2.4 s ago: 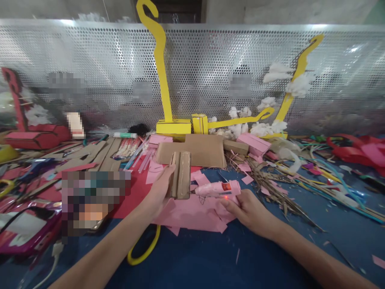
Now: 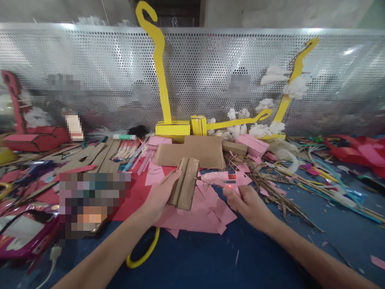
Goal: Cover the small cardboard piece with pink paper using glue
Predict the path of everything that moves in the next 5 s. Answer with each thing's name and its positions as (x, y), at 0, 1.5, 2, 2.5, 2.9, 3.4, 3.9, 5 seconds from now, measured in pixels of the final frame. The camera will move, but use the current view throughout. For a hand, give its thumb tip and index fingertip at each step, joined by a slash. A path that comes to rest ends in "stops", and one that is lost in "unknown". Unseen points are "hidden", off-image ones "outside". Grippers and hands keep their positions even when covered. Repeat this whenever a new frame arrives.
small brown cardboard piece: (185, 183) (184, 182) (178, 177) (178, 175) (177, 176) (177, 174) (174, 170) (173, 169)
pink hot glue gun: (223, 179) (220, 190) (262, 193) (305, 195) (340, 197) (342, 201) stops
pink paper strip: (217, 202) (217, 202) (217, 202) (217, 202) (217, 202) (217, 202) (215, 205) (192, 221)
left hand: (179, 170)/(187, 173) (179, 170)/(186, 174) (175, 167)/(180, 169) (175, 168)/(180, 168) (174, 168)/(178, 169) (172, 167)/(177, 168) (166, 163)/(173, 162) (169, 162)/(177, 160)
right hand: (223, 189)/(238, 206) (218, 200)/(238, 215) unknown

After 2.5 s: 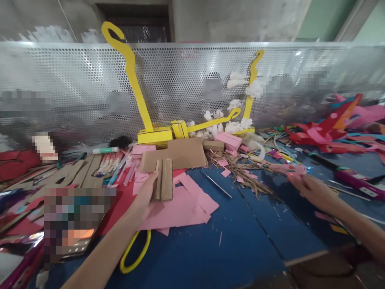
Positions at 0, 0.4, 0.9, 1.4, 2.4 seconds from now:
pink hot glue gun: (268, 176) (292, 173) (289, 176) stops
pink paper strip: (199, 193) (199, 193) (199, 193) (199, 198) (167, 201)
left hand: (160, 173)/(165, 172) (159, 173)/(164, 173) (157, 172)/(162, 173) (151, 170)/(158, 167) (153, 168)/(161, 165)

